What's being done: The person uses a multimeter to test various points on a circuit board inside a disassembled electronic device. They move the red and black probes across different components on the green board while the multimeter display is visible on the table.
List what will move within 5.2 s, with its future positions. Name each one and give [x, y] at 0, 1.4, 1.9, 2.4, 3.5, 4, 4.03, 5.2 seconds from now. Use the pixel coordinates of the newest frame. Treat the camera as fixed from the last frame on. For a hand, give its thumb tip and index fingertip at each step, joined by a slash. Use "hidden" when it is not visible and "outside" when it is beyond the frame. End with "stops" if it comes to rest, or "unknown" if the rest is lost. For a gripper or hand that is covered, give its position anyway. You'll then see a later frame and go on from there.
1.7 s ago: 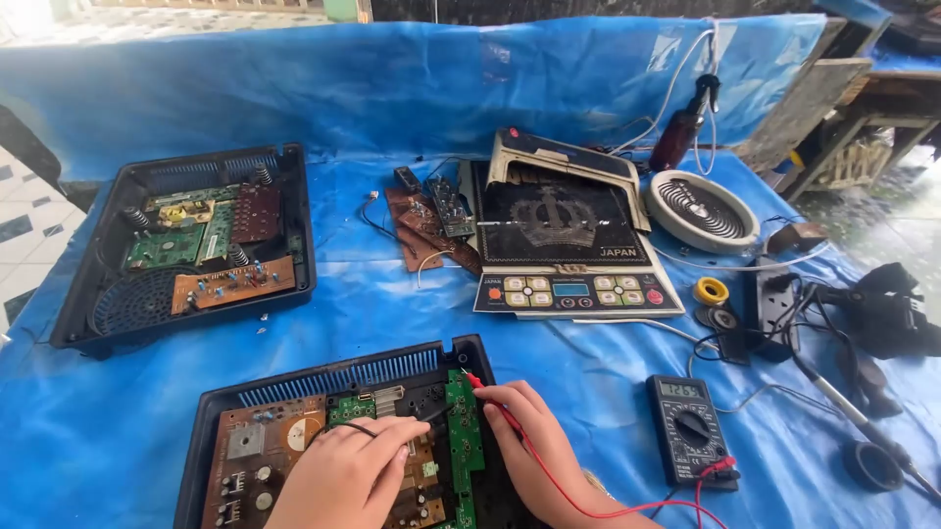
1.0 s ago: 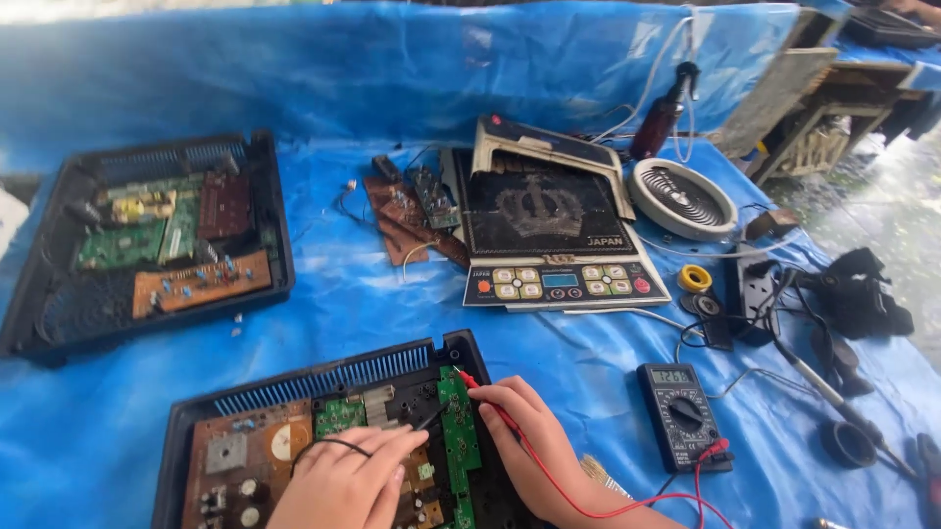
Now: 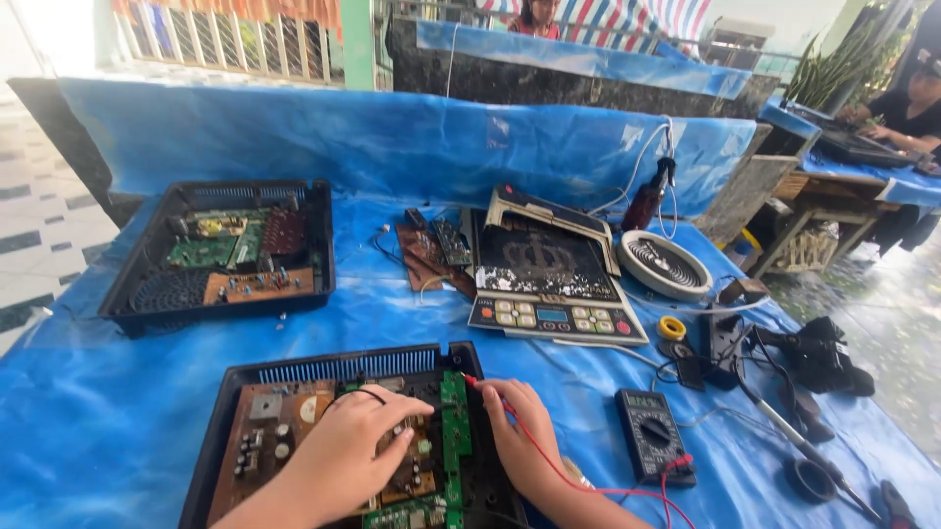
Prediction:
left hand: [408, 433]/[434, 409] [426, 449]/[448, 427] [424, 446]/[443, 416] [423, 444]/[444, 420] [424, 442]/[438, 402] stops

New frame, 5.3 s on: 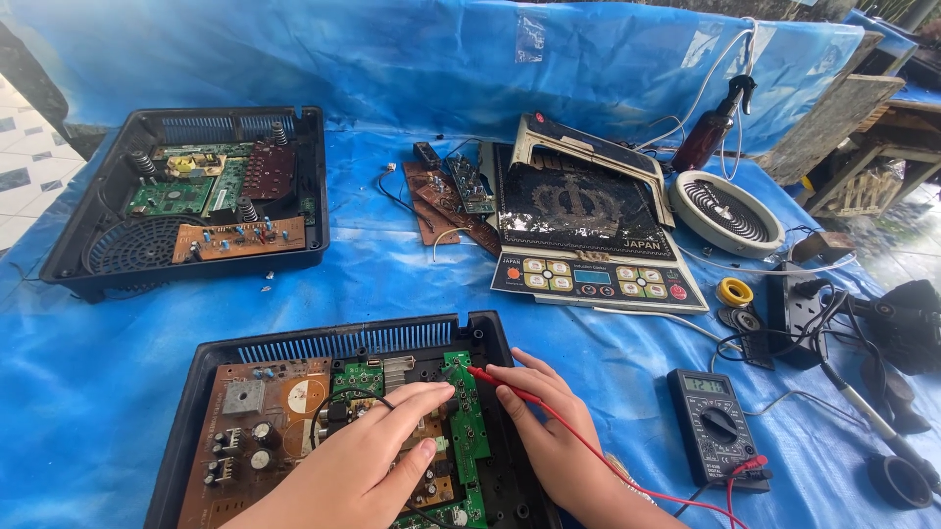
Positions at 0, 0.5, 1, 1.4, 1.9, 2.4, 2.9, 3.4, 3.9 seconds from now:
red multimeter probe: [485, 376] [485, 376] [485, 378] [499, 387] [498, 392] stops
black multimeter probe: hidden hidden hidden [431, 408] [445, 405] [449, 403] [442, 393] [449, 396] [432, 410]
left hand: [432, 442]/[453, 388] [431, 437]/[457, 393] [430, 433]/[458, 390] [423, 430]/[458, 399] [417, 423]/[450, 401] [410, 453]/[455, 401] [398, 440]/[446, 393] [400, 440]/[447, 401] [390, 456]/[455, 425]
right hand: [503, 392]/[485, 370] [503, 392]/[485, 368] [501, 395]/[483, 370] [511, 388]/[492, 387] stops

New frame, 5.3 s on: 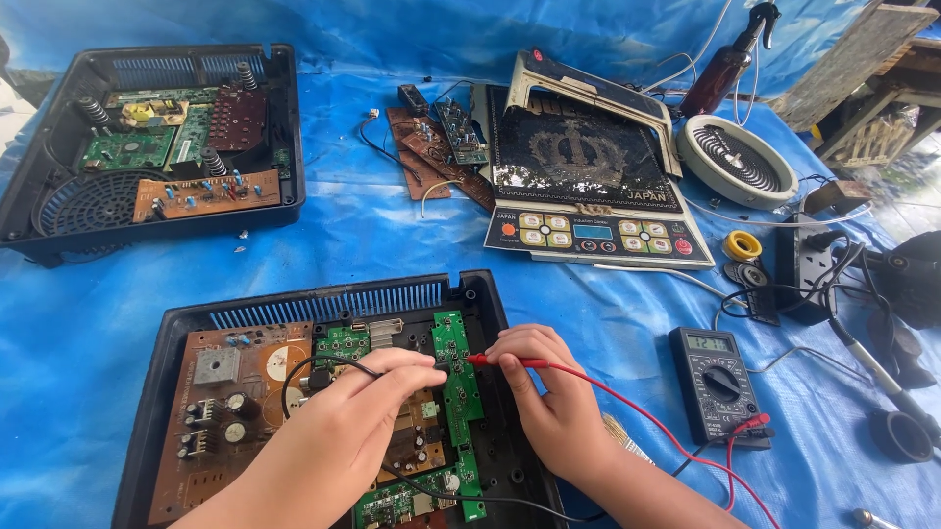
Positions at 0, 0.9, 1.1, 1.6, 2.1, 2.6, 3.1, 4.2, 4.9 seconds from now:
red multimeter probe: [497, 360] [496, 360] [495, 361] [500, 365] [498, 362] [498, 366] [501, 373] [486, 413] [469, 443]
black multimeter probe: [437, 369] [434, 407] [437, 411] [415, 393] [420, 407] [418, 409] [417, 406] [336, 452] [370, 474]
left hand: [392, 412]/[442, 379] [437, 441]/[446, 425] [435, 436]/[450, 425] [385, 428]/[447, 417] [400, 432]/[451, 426] [405, 437]/[453, 418] [396, 437]/[461, 408] [367, 481]/[406, 488] outside/[413, 510]
right hand: [502, 356]/[485, 361] [503, 355]/[484, 361] [501, 358]/[483, 361] [508, 359]/[489, 365] [503, 357]/[486, 365] [506, 361]/[488, 366] [508, 360]/[491, 376] [498, 402]/[482, 407] [464, 435]/[457, 434]

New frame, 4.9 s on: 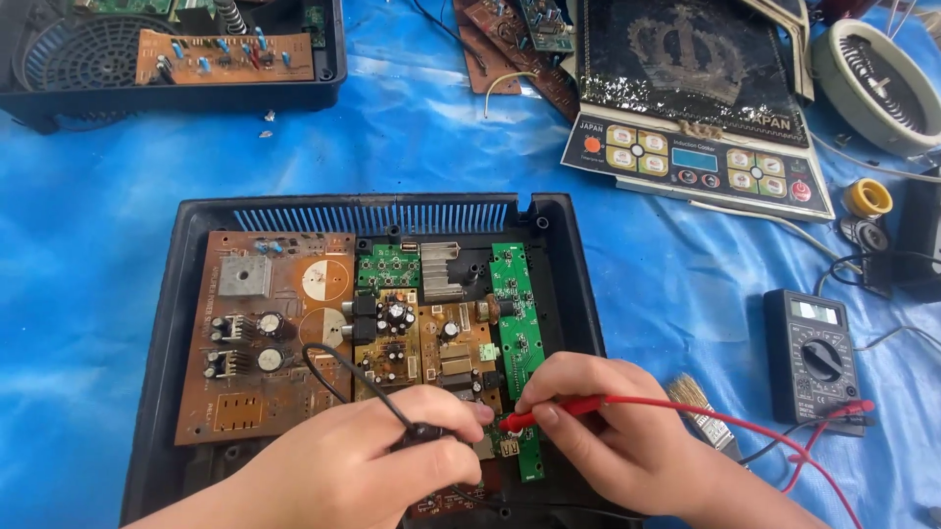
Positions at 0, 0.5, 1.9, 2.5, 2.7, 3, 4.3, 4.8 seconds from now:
red multimeter probe: [547, 413] [545, 410] [541, 455] [545, 417] [544, 420] [545, 436] [541, 426] [545, 422]
black multimeter probe: [425, 433] [437, 438] [420, 483] [414, 459] [421, 478] [434, 471] [421, 465] [439, 480]
left hand: [467, 516]/[476, 482] [452, 481]/[477, 486] [453, 508]/[447, 523] [451, 495]/[469, 507] outside [455, 512]/[452, 526] [454, 504]/[466, 524] [460, 519]/[478, 528]
right hand: [543, 404]/[530, 399] [538, 401]/[530, 392] [524, 463]/[508, 449] [533, 409]/[522, 404] [532, 416]/[523, 406] [530, 429]/[520, 428] [531, 426]/[513, 413] [534, 422]/[516, 412]

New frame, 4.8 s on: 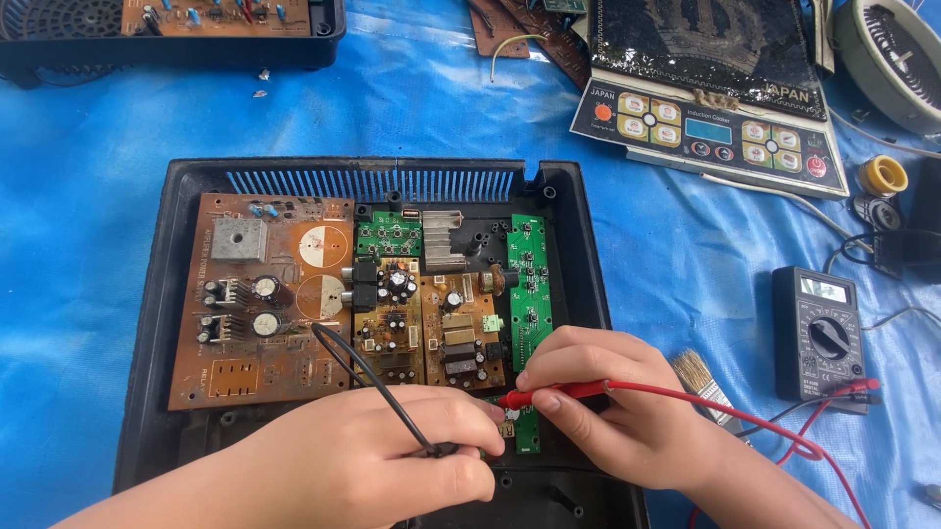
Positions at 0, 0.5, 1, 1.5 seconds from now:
red multimeter probe: [553, 394] [552, 395] [554, 402] [571, 431]
left hand: [463, 489]/[482, 498] [473, 465]/[484, 462] [482, 468]/[466, 470] [477, 473]/[526, 448]
right hand: [541, 393]/[522, 383] [535, 397]/[518, 388] [530, 404]/[523, 400] [527, 440]/[503, 417]

